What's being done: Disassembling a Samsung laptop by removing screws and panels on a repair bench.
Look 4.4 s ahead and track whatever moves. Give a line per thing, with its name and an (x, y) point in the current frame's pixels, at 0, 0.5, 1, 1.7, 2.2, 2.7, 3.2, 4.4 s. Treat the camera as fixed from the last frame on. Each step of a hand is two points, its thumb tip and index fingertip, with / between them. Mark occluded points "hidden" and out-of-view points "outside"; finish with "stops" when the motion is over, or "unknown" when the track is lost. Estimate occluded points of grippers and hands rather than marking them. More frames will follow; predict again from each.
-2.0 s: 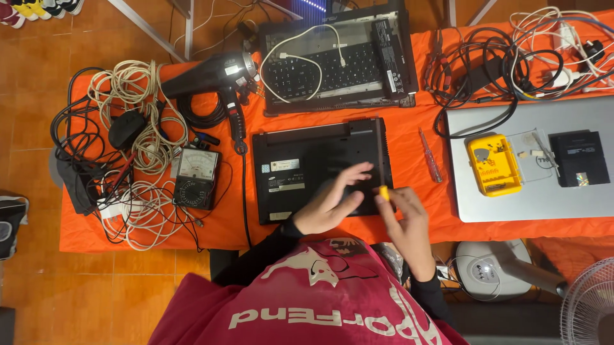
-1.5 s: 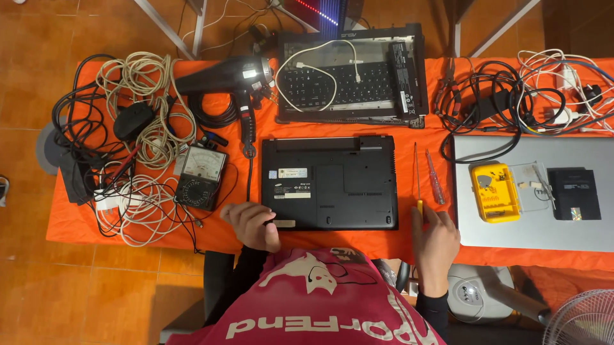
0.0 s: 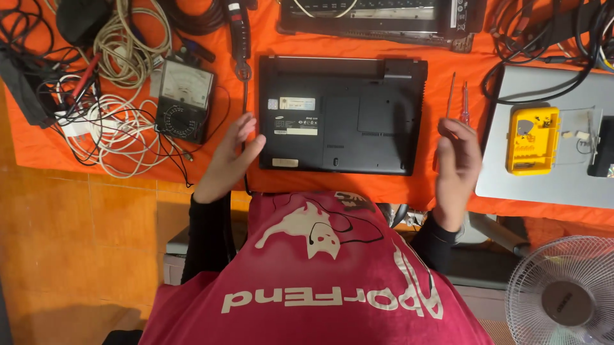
black Samsung laptop: (341, 115) (341, 115) (336, 123) (387, 104) (384, 119) (390, 114) (347, 109) (352, 117)
left hand: (260, 140)/(251, 114) (272, 117)/(248, 102) (290, 135)/(291, 121) (301, 179)/(303, 146) (325, 168)/(357, 182) (306, 163)/(310, 134) (285, 124)/(274, 89) (292, 99)/(269, 114)
right hand: (444, 140)/(448, 124) (403, 124)/(414, 100) (404, 125)/(408, 104) (431, 117)/(400, 93) (427, 101)/(414, 91) (471, 104)/(454, 104) (443, 105)/(432, 139) (428, 111)/(433, 148)

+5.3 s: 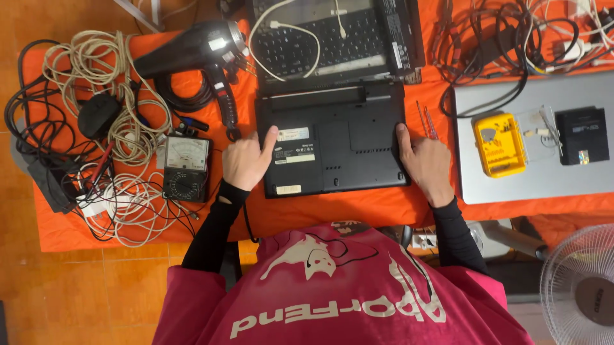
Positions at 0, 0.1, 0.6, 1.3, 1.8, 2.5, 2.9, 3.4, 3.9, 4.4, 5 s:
left hand: (274, 132)/(257, 150) (275, 131)/(258, 148) (277, 132)/(258, 148) (271, 134)/(253, 145) (280, 231)/(255, 237) (267, 234)/(256, 237) (271, 233)/(258, 232) (266, 225)/(259, 225) (281, 201)/(274, 200) (263, 160)/(268, 164) (253, 162)/(260, 168)
right hand: (400, 128)/(414, 161) (400, 129)/(414, 161) (400, 131)/(414, 163) (398, 135)/(421, 160) (379, 242)/(395, 254) (377, 229)/(386, 246) (435, 201)/(418, 194) (414, 209)/(424, 199) (488, 226)/(481, 226) outside/(605, 224) (563, 112)/(551, 111)

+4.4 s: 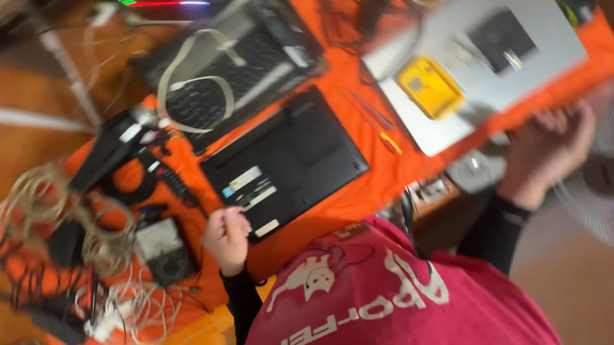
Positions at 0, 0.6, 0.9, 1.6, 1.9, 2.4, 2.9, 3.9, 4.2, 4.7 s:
left hand: (237, 210)/(244, 211) (228, 216)/(238, 218) (226, 219)/(237, 220) (216, 146)/(211, 136) (227, 146)/(223, 137) (228, 143)/(225, 136) (233, 139)/(230, 133) (227, 149)/(233, 134) (226, 150)/(233, 136) (219, 158)/(230, 139)
right hand: (586, 119)/(570, 125) (477, 46)/(467, 49) (483, 44)/(471, 47) (384, 75)/(382, 78) (309, 97)/(303, 96) (303, 114)/(296, 109) (304, 108)/(298, 104) (311, 96)/(301, 96) (310, 97)/(300, 97) (319, 91)/(312, 96)

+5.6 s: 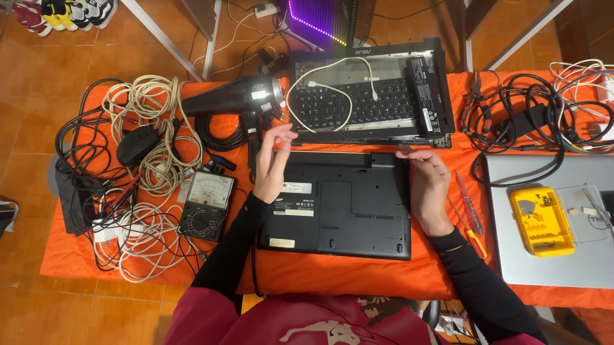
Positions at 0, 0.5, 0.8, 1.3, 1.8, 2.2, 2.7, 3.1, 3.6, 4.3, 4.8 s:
clear red tester screwdriver: (470, 205) (470, 205) (470, 205) (470, 205) (470, 205) (470, 205) (466, 193) (456, 226) (444, 245) (440, 242) (436, 244)
left hand: (289, 144)/(291, 128) (280, 141)/(288, 127) (286, 145)/(291, 130) (355, 239)/(341, 204) (363, 261)/(344, 214) (355, 252)/(334, 208) (354, 258)/(333, 213) (353, 258)/(333, 213) (372, 262)/(348, 215) (372, 256)/(348, 211) (370, 258)/(348, 212)
right hand: (418, 158)/(411, 155) (419, 159)/(413, 154) (413, 160)/(406, 155) (411, 155)/(405, 150) (421, 151)/(411, 149) (494, 178)/(492, 173) (466, 206)/(473, 207) (461, 233)/(465, 227) (452, 244)/(468, 243) (450, 236)/(463, 232) (446, 237)/(450, 237)

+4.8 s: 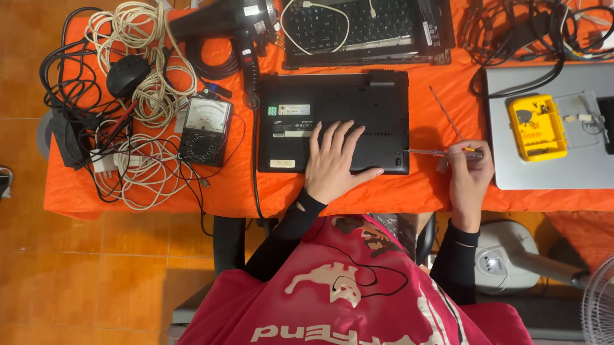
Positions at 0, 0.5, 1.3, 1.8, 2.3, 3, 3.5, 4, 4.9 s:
right hand: (453, 148)/(457, 148) (452, 152)/(464, 143) (454, 149)/(471, 127) (453, 148)/(469, 130) (451, 148)/(471, 126) (451, 147)/(470, 121) (452, 147)/(470, 123) stops

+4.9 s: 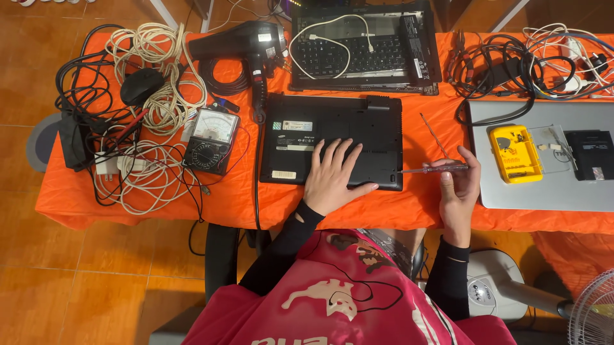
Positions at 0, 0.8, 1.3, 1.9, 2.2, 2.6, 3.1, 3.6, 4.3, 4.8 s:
right hand: (442, 171)/(459, 149) (436, 168)/(461, 146) (433, 172)/(464, 146) (434, 170)/(470, 145) (433, 171)/(469, 144) (435, 167)/(471, 146) (429, 170)/(464, 148) (432, 172)/(461, 155) (431, 170)/(455, 151) (429, 168)/(452, 147)

